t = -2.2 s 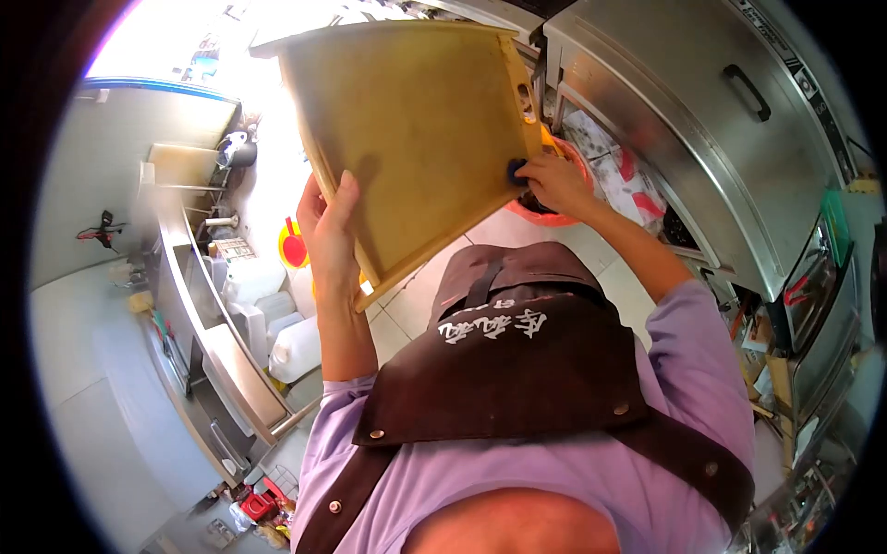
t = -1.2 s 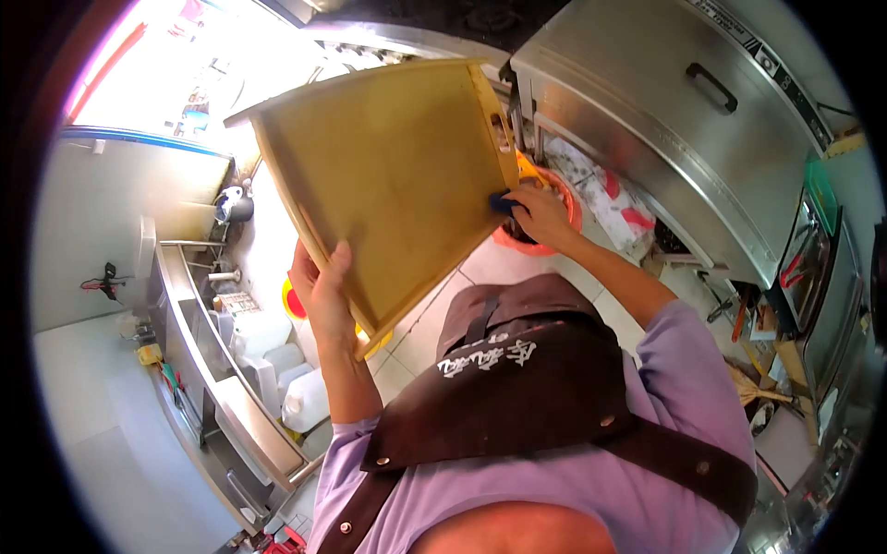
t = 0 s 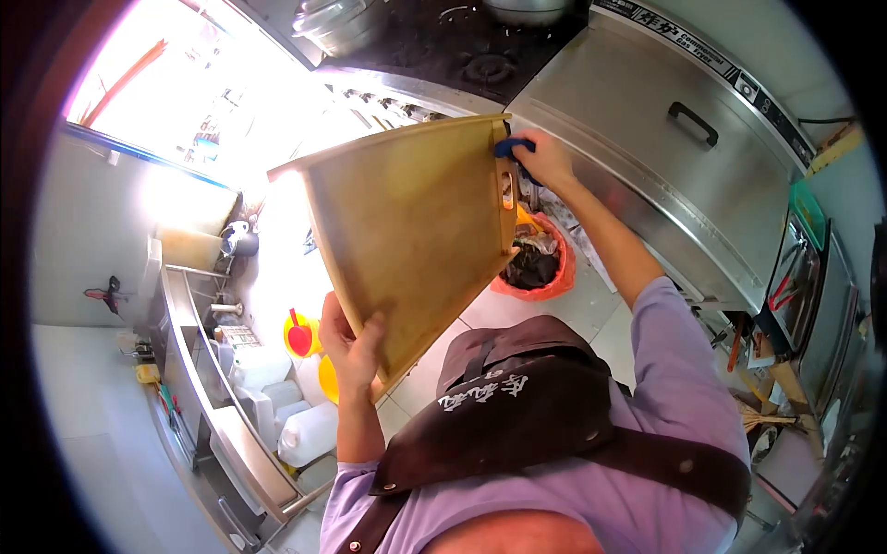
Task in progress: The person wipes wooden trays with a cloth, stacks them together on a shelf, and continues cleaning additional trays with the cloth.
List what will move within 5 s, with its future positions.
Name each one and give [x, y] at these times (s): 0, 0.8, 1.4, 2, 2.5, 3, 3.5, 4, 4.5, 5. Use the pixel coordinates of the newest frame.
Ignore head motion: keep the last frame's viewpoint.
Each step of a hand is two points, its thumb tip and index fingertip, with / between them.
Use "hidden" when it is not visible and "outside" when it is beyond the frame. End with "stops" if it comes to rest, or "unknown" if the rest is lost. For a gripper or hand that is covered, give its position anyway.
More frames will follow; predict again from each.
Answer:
wooden serving tray: [413, 229] [410, 239] [408, 250] [420, 255] [416, 259] [398, 254] [422, 259] [410, 243] [402, 250] [400, 240]
blue cleaning cloth: [516, 150] [534, 188] [504, 158] [513, 154] [523, 200] [530, 198] [361, 193] [487, 142] [493, 155] [504, 197]
left hand: [376, 316]/[360, 291] [374, 332]/[359, 309] [380, 344]/[361, 315] [382, 338]/[365, 305] [376, 337]/[364, 308] [362, 326]/[350, 300] [377, 323]/[369, 289] [367, 329]/[353, 288] [361, 335]/[350, 291] [363, 319]/[352, 284]
right hand: [517, 147]/[515, 140] [533, 187]/[529, 179] [491, 140]/[499, 135] [502, 151]/[514, 145] [511, 191]/[513, 180] [525, 177]/[519, 172] [391, 204]/[375, 191] [506, 156]/[499, 143] [506, 161]/[494, 150] [517, 195]/[506, 179]

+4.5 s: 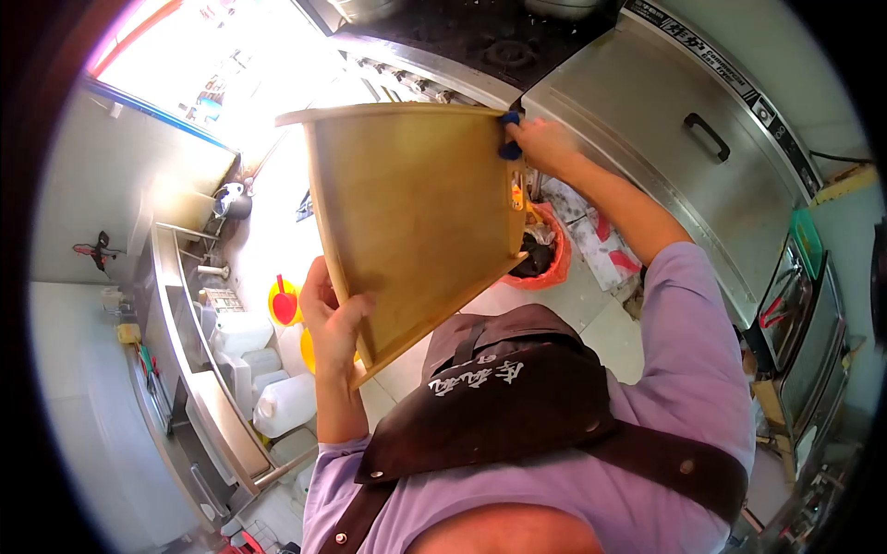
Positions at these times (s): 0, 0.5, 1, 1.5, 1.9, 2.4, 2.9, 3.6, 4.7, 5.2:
wooden serving tray: [416, 215] [414, 205] [444, 206] [459, 216] [452, 219] [451, 223] [442, 213] [402, 175] [457, 187] [395, 186]
blue cleaning cloth: [510, 136] [515, 180] [355, 140] [362, 124] [382, 122] [390, 119] [392, 141] [493, 205] [551, 178] [499, 220]
left hand: [363, 301]/[355, 253] [365, 284]/[357, 246] [384, 270]/[380, 236] [403, 269]/[398, 235] [403, 271]/[397, 238] [405, 273]/[398, 240] [381, 269]/[380, 238] [357, 244]/[345, 216] [409, 273]/[392, 254] [354, 264]/[336, 234]
right hand: [523, 143]/[512, 131] [528, 179]/[519, 162] [388, 160]/[373, 138] [378, 153]/[368, 133] [382, 122]/[381, 96] [398, 120]/[394, 103] [428, 155]/[409, 137] [503, 220]/[492, 202] [547, 162]/[545, 149] [503, 233]/[496, 222]

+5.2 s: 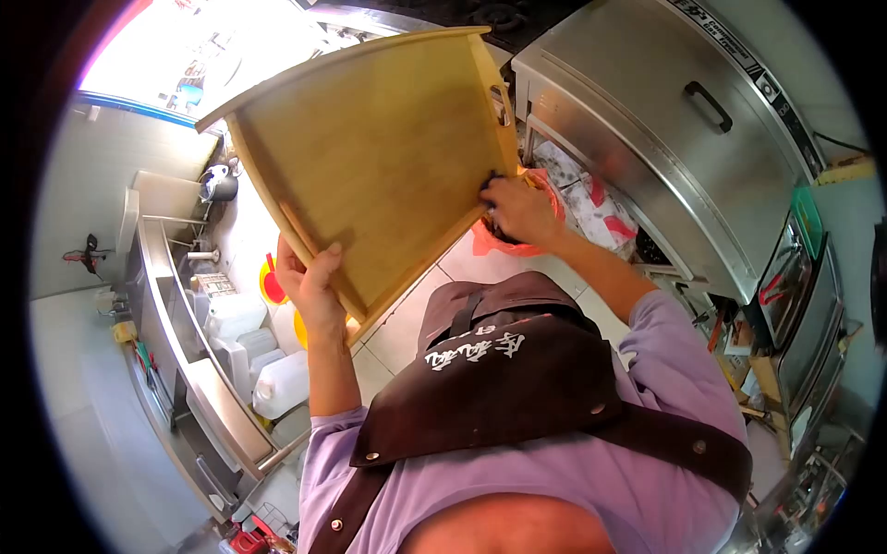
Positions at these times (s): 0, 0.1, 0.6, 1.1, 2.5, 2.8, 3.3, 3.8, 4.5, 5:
wooden serving tray: [374, 159] [374, 165] [367, 163] [365, 157] [351, 148] [352, 134] [370, 116] [427, 101] [445, 189] [464, 206]
blue cleaning cloth: [491, 188] [512, 179] [507, 173] [494, 180] [536, 172] [506, 168] [465, 199] [540, 71] [552, 85] [430, 102]
left hand: [334, 247]/[314, 215] [330, 254]/[309, 222] [324, 261]/[305, 228] [329, 253]/[306, 219] [314, 275]/[279, 243] [330, 275]/[284, 238] [368, 240]/[329, 226] [337, 302]/[337, 275] [357, 202]/[364, 175] [389, 218]/[393, 191]
right hand: [495, 203]/[487, 191] [525, 185]/[517, 176] [514, 170]/[508, 159] [506, 191]/[497, 183] [536, 147]/[522, 151] [509, 136]/[500, 139] [461, 166]/[457, 169] [530, 70]/[547, 66] [534, 56]/[542, 43] [443, 119]/[426, 105]

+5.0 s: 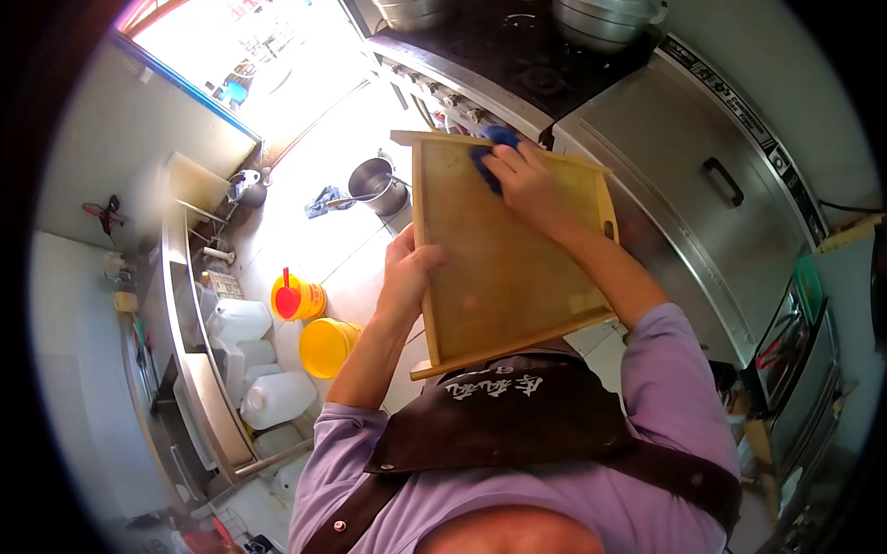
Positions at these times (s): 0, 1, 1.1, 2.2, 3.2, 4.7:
wooden serving tray: [510, 252] [507, 264] [509, 263] [517, 269] [517, 272] [500, 263]
blue cleaning cloth: [491, 157] [481, 178] [486, 177] [494, 180] [501, 186] [456, 143]
left hand: [445, 251]/[450, 228] [446, 267]/[451, 242] [450, 272]/[457, 247] [460, 276]/[466, 249] [460, 277]/[465, 252] [437, 282]/[445, 246]
right hand: [499, 173]/[488, 158] [495, 198]/[476, 187] [498, 202]/[478, 190] [504, 202]/[486, 191] [508, 204]/[494, 191] [450, 170]/[445, 147]

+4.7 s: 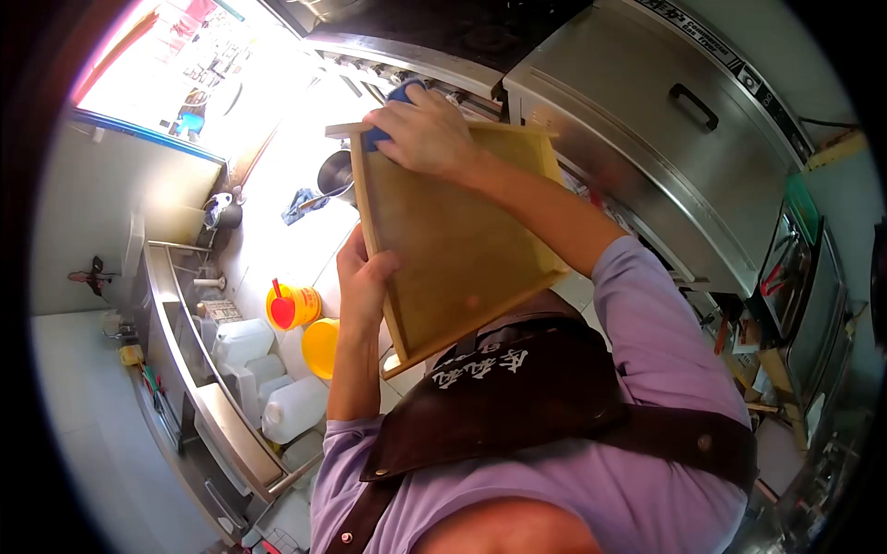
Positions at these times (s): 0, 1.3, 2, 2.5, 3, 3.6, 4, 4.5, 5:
wooden serving tray: [457, 229] [401, 209] [386, 199] [414, 179] [371, 182] [433, 198] [409, 200] [414, 190] [393, 177]
blue cleaning cloth: [388, 116] [599, 231] [517, 183] [435, 186] [578, 201] [388, 111] [499, 98] [337, 139] [400, 264]
left hand: [394, 261]/[396, 223] [336, 258]/[332, 227] [327, 241]/[323, 216] [348, 220]/[343, 196] [322, 234]/[313, 210] [359, 244]/[355, 213] [353, 260]/[349, 221] [368, 232]/[362, 201] [322, 203]/[323, 195]
right hand: [389, 145]/[377, 123] [580, 220]/[582, 212] [518, 208]/[512, 196] [451, 212]/[431, 191] [571, 185]/[572, 183] [405, 149]/[385, 132] [500, 109]/[500, 93] [340, 152]/[322, 117] [424, 289]/[396, 291]

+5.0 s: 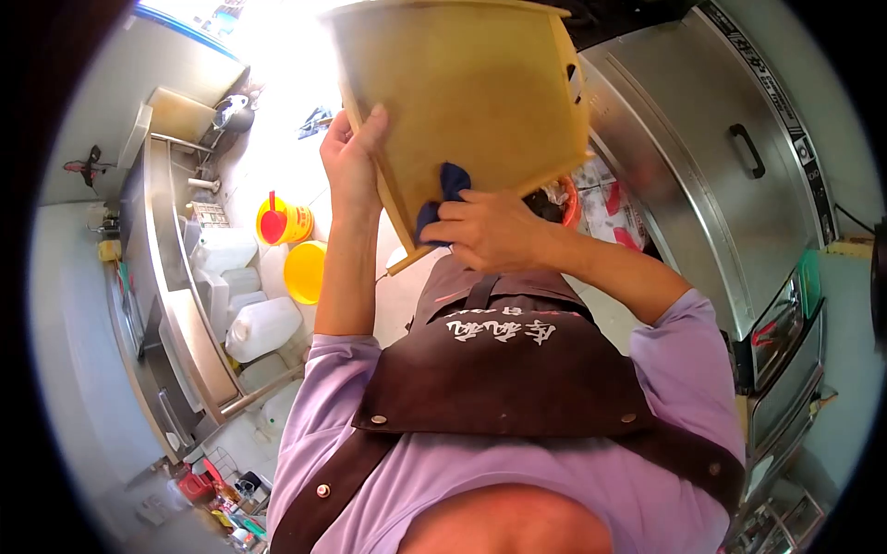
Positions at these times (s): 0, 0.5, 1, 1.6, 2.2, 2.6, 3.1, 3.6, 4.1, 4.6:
wooden serving tray: [468, 108] [464, 115] [445, 128] [437, 134] [463, 153] [423, 123] [426, 112] [437, 108] [429, 113] [452, 110]
blue cleaning cloth: [443, 202] [470, 214] [558, 164] [560, 155] [549, 230] [615, 200] [580, 174] [572, 165] [611, 175] [636, 178]
left hand: [380, 111]/[379, 104] [403, 124]/[392, 114] [374, 149]/[366, 127] [361, 162]/[357, 139] [391, 179]/[382, 159] [316, 184]/[305, 157] [324, 200]/[304, 159] [358, 202]/[333, 155] [321, 192]/[307, 157] [309, 174]/[309, 153]
right hand: [462, 237]/[432, 231] [479, 221]/[460, 210] [559, 184]/[550, 175] [561, 179]/[553, 162] [544, 214]/[525, 213] [610, 186]/[599, 187] [579, 164]/[580, 148] [570, 146]/[568, 145] [617, 162]/[605, 147] [626, 159]/[617, 148]

